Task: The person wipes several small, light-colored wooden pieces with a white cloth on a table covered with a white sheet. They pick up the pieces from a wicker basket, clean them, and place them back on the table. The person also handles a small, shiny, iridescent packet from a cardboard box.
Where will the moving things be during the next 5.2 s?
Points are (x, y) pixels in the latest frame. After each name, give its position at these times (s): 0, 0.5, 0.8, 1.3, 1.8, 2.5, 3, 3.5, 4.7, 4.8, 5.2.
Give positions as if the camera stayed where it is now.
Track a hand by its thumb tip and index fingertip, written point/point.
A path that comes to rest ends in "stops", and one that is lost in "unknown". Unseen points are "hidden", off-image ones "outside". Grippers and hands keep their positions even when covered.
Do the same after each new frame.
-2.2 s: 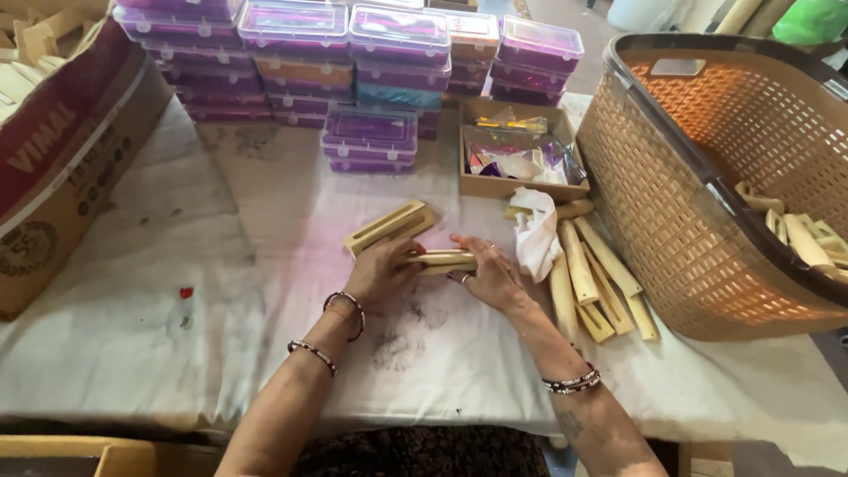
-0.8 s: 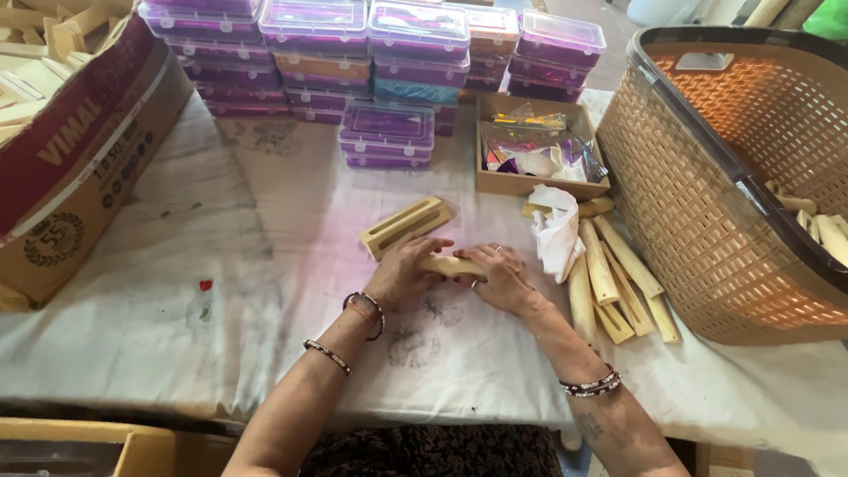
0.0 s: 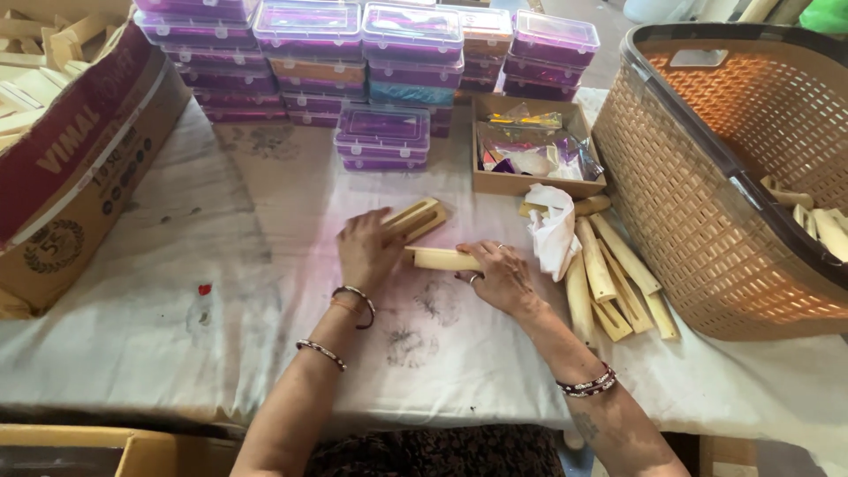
white cloth: (553, 229) (553, 229) (553, 229) (553, 229) (553, 229) (553, 229) (553, 229) (512, 214) (522, 220) (517, 224) (479, 248)
slotted wooden piece: (447, 260) (524, 205) (524, 201) (522, 204) (470, 256) (489, 281) (473, 282) (473, 282) (472, 276) (471, 259) (447, 252)
slotted wooden piece: (413, 254) (501, 186) (502, 180) (492, 184) (484, 211) (472, 251) (462, 259) (465, 252) (465, 252) (465, 252) (444, 242)
slotted wooden piece: (407, 217) (438, 230) (474, 222) (481, 200) (488, 211) stops
slotted wooden piece: (423, 225) (447, 239) (486, 233) (495, 211) (494, 226) stops
left hand: (400, 237)/(389, 210) (414, 248)/(414, 232) (452, 239)/(454, 225) (494, 217)/(474, 182) (446, 216)/(443, 212) (464, 265)/(461, 264) (456, 254)/(457, 238) (460, 250)/(457, 221) (445, 288)/(448, 252) (443, 272)/(436, 253) (438, 265)/(431, 242)
right hand: (458, 278)/(458, 250) (512, 224)/(529, 209) (512, 218)/(531, 206) (513, 222)/(528, 205) (467, 266)/(472, 240) (427, 319)/(428, 306) (483, 243)/(487, 227) (515, 229)/(515, 217) (532, 222)/(537, 208) (521, 226)/(528, 212) (486, 253)/(475, 243)

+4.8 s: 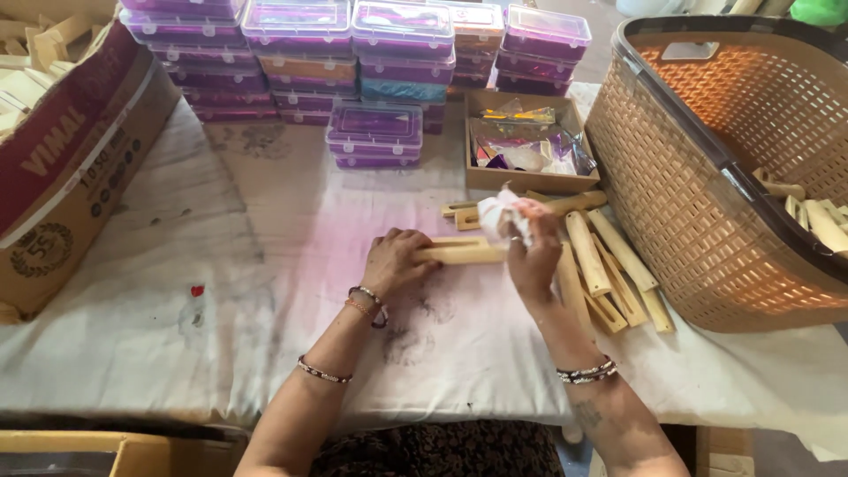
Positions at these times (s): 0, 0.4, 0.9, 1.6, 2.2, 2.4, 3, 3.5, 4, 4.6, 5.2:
white cloth: (507, 217) (470, 243) (464, 243) (463, 253) (466, 254) (466, 251) (466, 239) (457, 244) stops
slotted wooden piece: (462, 254) (438, 248) (432, 244) (406, 258) stops
slotted wooden piece: (454, 242) (434, 237) (428, 230) (422, 239) stops
slotted wooden piece: (470, 208) (470, 208) (470, 208) (504, 202) (604, 175) (689, 167) (780, 241) stops
slotted wooden piece: (472, 220) (472, 220) (472, 220) (516, 216) (572, 213) (649, 211) (685, 227) stops
slotted wooden piece: (606, 310) (606, 310) (606, 310) (606, 310) (606, 310) (606, 310) (592, 304) (584, 307) (577, 307) (579, 302) (638, 256)
left hand: (434, 268)/(427, 249) (429, 261)/(421, 238) (410, 248)/(406, 226) (479, 224)/(473, 204) (535, 210)/(534, 179) (600, 213)/(599, 181) (541, 277)/(557, 266) (542, 280)/(573, 264) (534, 282)/(548, 274) (534, 282)/(554, 276) (601, 237)/(627, 215)
right hand: (512, 219)/(518, 206) (477, 248)/(466, 238) (475, 259)/(460, 236) (479, 268)/(466, 236) (468, 261)/(465, 238) (468, 265)/(465, 255) (465, 264)/(463, 232) (465, 268)/(457, 236) stops

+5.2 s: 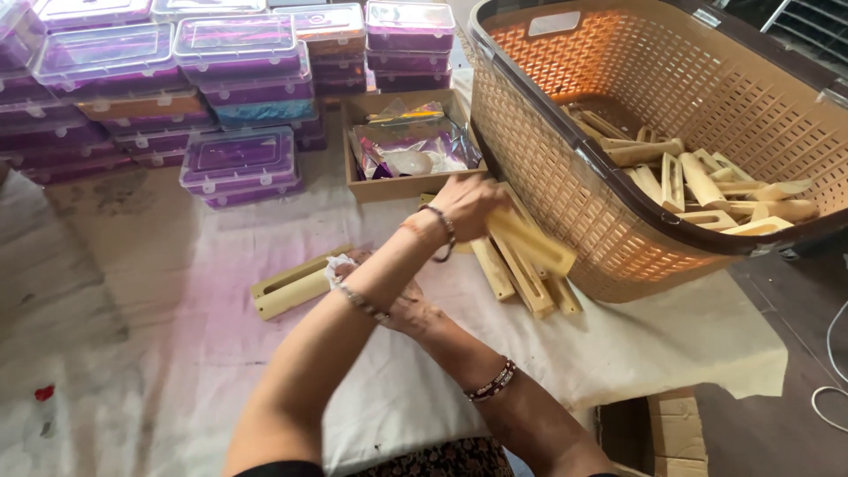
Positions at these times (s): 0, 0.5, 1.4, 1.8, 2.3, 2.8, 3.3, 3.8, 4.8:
white cloth: (339, 269) (344, 270) (344, 276) (347, 276) (341, 270) (343, 269) (372, 238) (301, 270) (343, 255)
slotted wooden piece: (294, 294) (294, 294) (294, 294) (294, 294) (294, 294) (305, 281) (349, 265) (356, 277) (344, 282)
slotted wooden piece: (292, 277) (292, 277) (292, 277) (292, 277) (292, 277) (304, 260) hidden hidden hidden
slotted wooden piece: (530, 241) (504, 237) stops
slotted wooden piece: (459, 305) (459, 305) (497, 301) (485, 309) (536, 230) (524, 234) stops
left hand: (486, 232)/(505, 206) (458, 210)/(442, 189) (449, 286)/(484, 274) (468, 299)/(483, 292) (513, 216)/(528, 192) (325, 276)/(323, 251) (309, 292)/(305, 275) (318, 302)/(311, 286) (324, 305)/(307, 282)
right hand: (344, 294)/(336, 265) (349, 292)/(339, 265) (349, 295)/(340, 265) (351, 292)/(344, 267) (349, 286)/(339, 266) (357, 277)/(339, 254) (385, 252)/(374, 231) (316, 283)/(315, 270) (343, 261)/(352, 252)

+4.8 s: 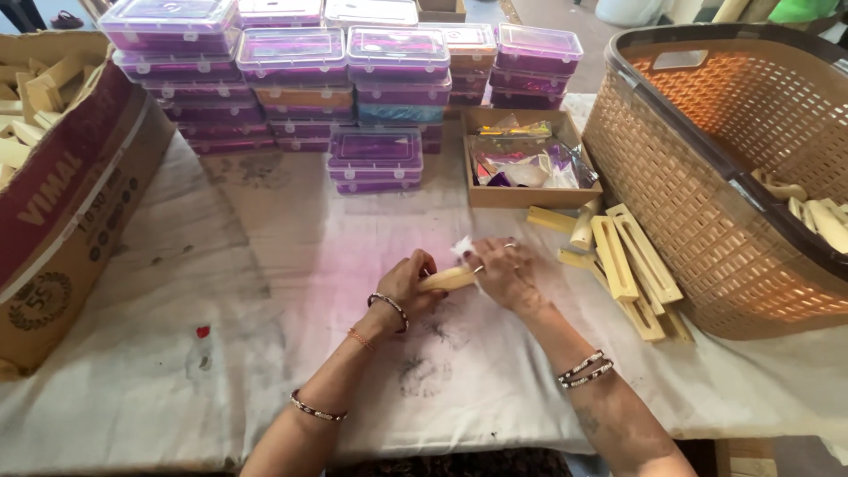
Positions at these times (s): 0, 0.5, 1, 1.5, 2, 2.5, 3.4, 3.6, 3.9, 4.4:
white cloth: (465, 250) (493, 234) (455, 259) (456, 246) (498, 262) (448, 282) (465, 272) (498, 254) (446, 262) (503, 255)
left hand: (443, 294)/(430, 270) (440, 292)/(428, 272) (444, 297)/(421, 235) (434, 290)/(423, 269) (436, 292)/(424, 272) (440, 293)/(424, 274) (437, 286)/(431, 272) (431, 279)/(428, 262) (438, 285)/(435, 267) (438, 281)/(434, 268)
right hand: (466, 256)/(472, 249) (498, 236)/(498, 221) (453, 265)/(451, 251) (464, 255)/(459, 234) (490, 247)/(486, 240) (445, 281)/(435, 259) (463, 269)/(457, 258) (490, 242)/(496, 243) (456, 263)/(459, 250) (497, 240)/(506, 235)

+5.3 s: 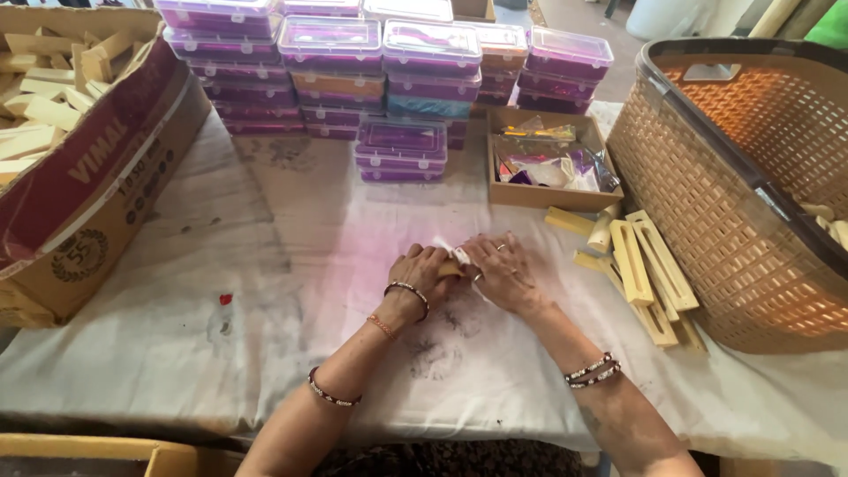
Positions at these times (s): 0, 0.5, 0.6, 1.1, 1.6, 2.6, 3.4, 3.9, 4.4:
white cloth: (450, 252) (516, 233) (505, 224) (488, 226) (448, 258) (462, 262) (510, 244) stops
slotted wooden piece: (450, 269) (480, 252) (478, 251) (471, 251) (477, 258) (486, 250) (471, 250) (470, 253) (475, 257)
slotted wooden piece: (487, 237) (487, 237) (487, 237) (487, 237) (487, 237) (487, 237) (440, 225) (434, 231) (434, 231)
left hand: (450, 280)/(447, 262) (455, 274)/(446, 264) (454, 271)/(444, 263) (450, 266)/(440, 261) (441, 277)/(434, 263) (463, 270)/(476, 259) (441, 280)/(446, 261) (449, 282)/(443, 270) (454, 284)/(450, 274)
right hand: (470, 268)/(459, 248) (523, 230)/(529, 221) (517, 229)/(524, 220) (508, 237)/(506, 219) (457, 269)/(453, 247) (457, 285)/(476, 241) (503, 250)/(503, 235) (503, 244)/(499, 224) (501, 243)/(495, 233)

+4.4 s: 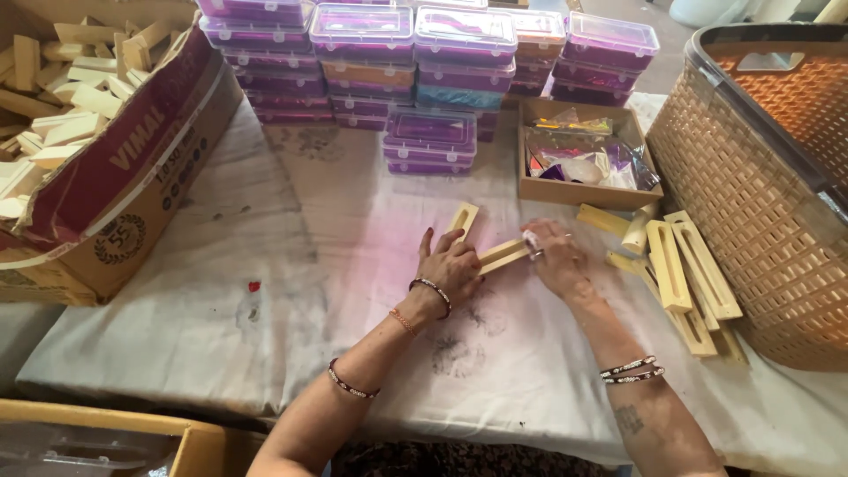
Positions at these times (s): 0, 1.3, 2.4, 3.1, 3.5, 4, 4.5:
white cloth: (531, 241) (479, 275) (538, 240) (541, 242) (489, 268) (537, 246) (482, 272)
slotted wooden piece: (500, 256) (516, 256) (506, 259) (501, 259) (514, 255) (497, 251) (519, 254)
left hand: (477, 282)/(474, 272) (476, 281)/(472, 263) (484, 284)/(478, 270) (474, 281)/(479, 264) (473, 271)/(472, 230) (472, 271)/(465, 243) (477, 282)/(470, 266)
right hand: (527, 242)/(521, 231) (493, 267)/(478, 249) (538, 243)/(534, 230) (539, 243)/(537, 231) (501, 270)/(487, 246) (538, 248)/(533, 233) (499, 273)/(479, 252)

